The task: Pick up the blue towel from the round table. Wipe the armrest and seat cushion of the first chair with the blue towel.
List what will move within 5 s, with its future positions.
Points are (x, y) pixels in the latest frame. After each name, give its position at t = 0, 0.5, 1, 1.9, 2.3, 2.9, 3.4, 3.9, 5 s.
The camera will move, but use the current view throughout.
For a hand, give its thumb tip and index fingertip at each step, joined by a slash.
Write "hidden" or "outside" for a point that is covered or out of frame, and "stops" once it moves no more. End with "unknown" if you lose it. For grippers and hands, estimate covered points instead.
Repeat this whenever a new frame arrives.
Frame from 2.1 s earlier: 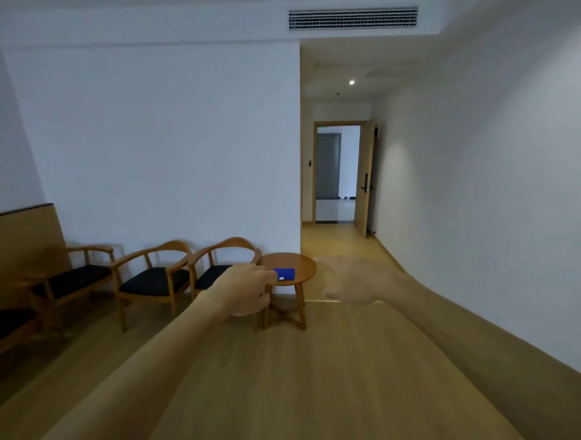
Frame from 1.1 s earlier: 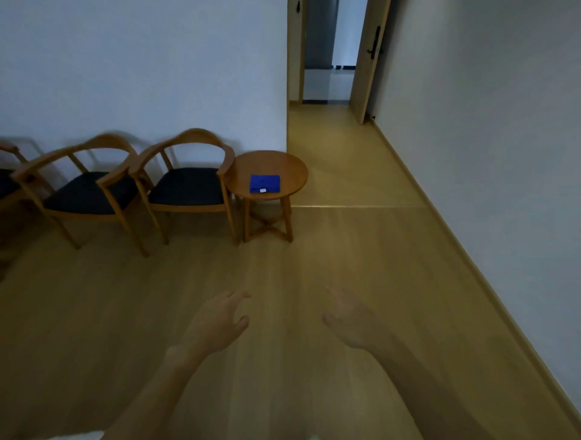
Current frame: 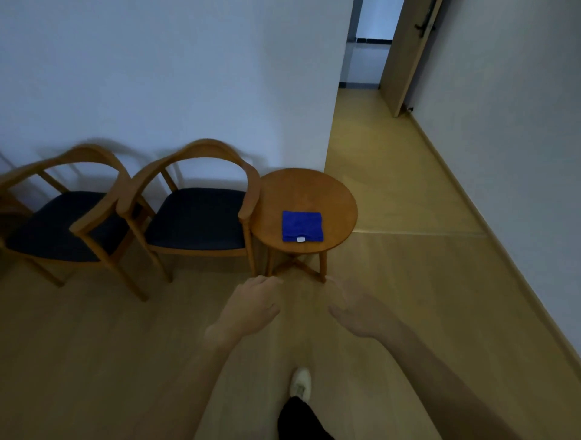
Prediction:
blue towel: (302, 226) (302, 226) (302, 226) (304, 226) (304, 213) (281, 164) (220, 160) (173, 170) (125, 201)
left hand: (279, 302)/(283, 277) (279, 218)/(279, 209) (281, 193)/(281, 189) (291, 218)/(291, 212) (292, 209)/(292, 205) (266, 165)/(268, 165) (205, 165)/(208, 162) (160, 173)/(162, 169) (107, 207)/(105, 208)
right hand: (327, 305)/(327, 272) (304, 215)/(307, 201) (299, 194)/(303, 189) (317, 216)/(313, 210) (317, 205)/(315, 201) (292, 158)/(289, 157) (229, 153)/(227, 154) (183, 161)/(184, 163) (126, 186)/(127, 184)

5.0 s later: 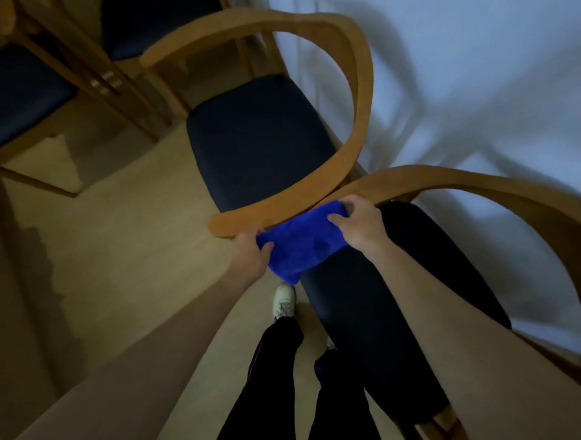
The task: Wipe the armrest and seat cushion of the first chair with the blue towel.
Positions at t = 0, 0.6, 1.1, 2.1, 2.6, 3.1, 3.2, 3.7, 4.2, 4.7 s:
blue towel: (304, 240) (306, 236) (311, 235) (285, 275) (297, 255) (281, 278) (279, 289) (303, 248) (287, 273) (375, 214)
left hand: (268, 240)/(267, 236) (301, 262)/(282, 236) (304, 266)/(280, 245) (274, 316)/(253, 266) (244, 288)/(235, 256) (236, 298)/(239, 272) (222, 308)/(228, 281) (231, 295)/(231, 274) (241, 315)/(243, 296) (281, 268)/(282, 247)
right hand: (330, 213)/(334, 203) (324, 208)/(332, 192) (320, 206)/(331, 195) (291, 300)/(261, 264) (308, 280)/(288, 236) (277, 321)/(249, 280) (277, 323)/(247, 299) (312, 273)/(289, 229) (284, 305)/(249, 274) (367, 238)/(361, 190)

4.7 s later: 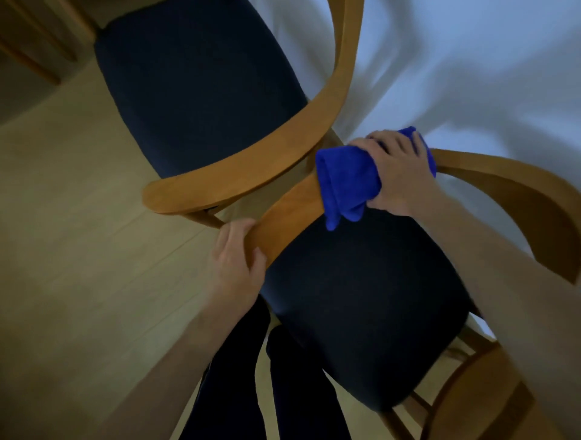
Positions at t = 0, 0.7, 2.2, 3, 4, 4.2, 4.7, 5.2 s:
blue towel: (368, 175) (358, 180) (351, 201) (333, 220) (265, 238) (261, 235) (273, 229) (318, 195)
left hand: (255, 250)/(255, 223) (286, 212)/(275, 182) (321, 176)/(325, 155) (293, 188)/(299, 172) (171, 245)/(174, 239) (168, 246)/(173, 240) (170, 235)/(176, 231) (227, 227)/(233, 224)
right hand: (358, 205)/(351, 145) (355, 208)/(340, 154) (323, 229)/(354, 175) (327, 219)/(345, 199) (212, 229)/(220, 217) (224, 233)/(234, 207) (205, 265)/(229, 249) (268, 189)/(287, 192)

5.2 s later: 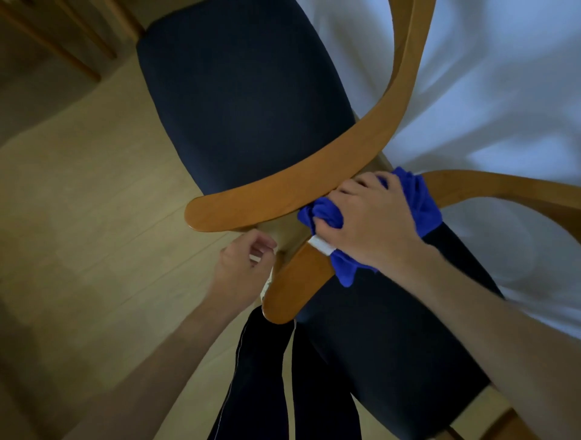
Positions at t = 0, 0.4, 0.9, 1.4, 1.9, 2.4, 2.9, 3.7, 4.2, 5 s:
blue towel: (372, 222) (354, 232) (517, 190) (476, 183) outside (529, 202) outside outside outside outside
left hand: (269, 249)/(276, 246) (249, 248)/(266, 247) (406, 197)/(406, 178) (412, 205)/(421, 177) (488, 200)/(500, 172) (481, 215)/(499, 188) outside (513, 219)/(529, 194) outside (580, 271)/outside
right hand: (317, 214)/(335, 215) (299, 252)/(305, 235) (487, 156)/(496, 169) (447, 205)/(450, 153) (551, 222)/outside (509, 202)/(525, 178) outside (550, 201)/(564, 166) outside outside

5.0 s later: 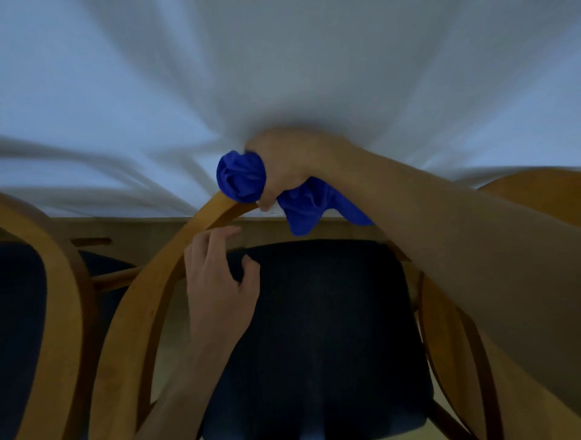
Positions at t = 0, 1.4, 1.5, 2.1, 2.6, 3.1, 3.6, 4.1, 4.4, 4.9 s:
blue towel: (286, 191) (438, 247) (450, 273) (439, 256) (521, 424) (459, 268) outside (514, 388) outside (457, 303)
left hand: (249, 257)/(239, 231) (361, 258)/(363, 233) (376, 258)/(378, 231) (394, 255)/(404, 226) (473, 337)/(494, 311) (428, 302)/(445, 278) (557, 436)/(577, 417) (513, 387)/(556, 379) (536, 426)/(565, 409) (466, 346)/(470, 299)
right hand: (263, 210)/(259, 176) (406, 232)/(430, 212) (426, 255)/(460, 234) (415, 240)/(445, 207) (492, 414)/(570, 417) (440, 257)/(473, 225) outside (517, 370)/(561, 359) outside (462, 243)/(466, 250)

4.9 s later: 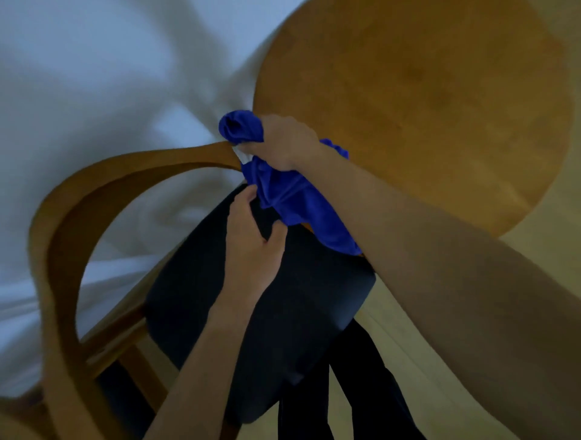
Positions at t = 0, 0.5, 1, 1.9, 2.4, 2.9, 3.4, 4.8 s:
blue towel: (287, 186) (396, 260) (401, 269) (289, 193) (386, 281) (245, 181) (241, 201) (240, 284)
left hand: (283, 219)/(260, 183) (311, 249)/(295, 217) (335, 300)/(323, 264) (228, 264)/(206, 233) (244, 278)/(230, 247) (214, 297)/(191, 270) (201, 289)/(179, 266) (252, 348)/(250, 337)
right hand: (240, 143)/(258, 142) (388, 237)/(399, 231) (389, 303)/(418, 248) (269, 191)/(267, 138) (388, 297)/(400, 254) (206, 168)/(195, 127) (253, 207)/(234, 175) (291, 326)/(273, 323)

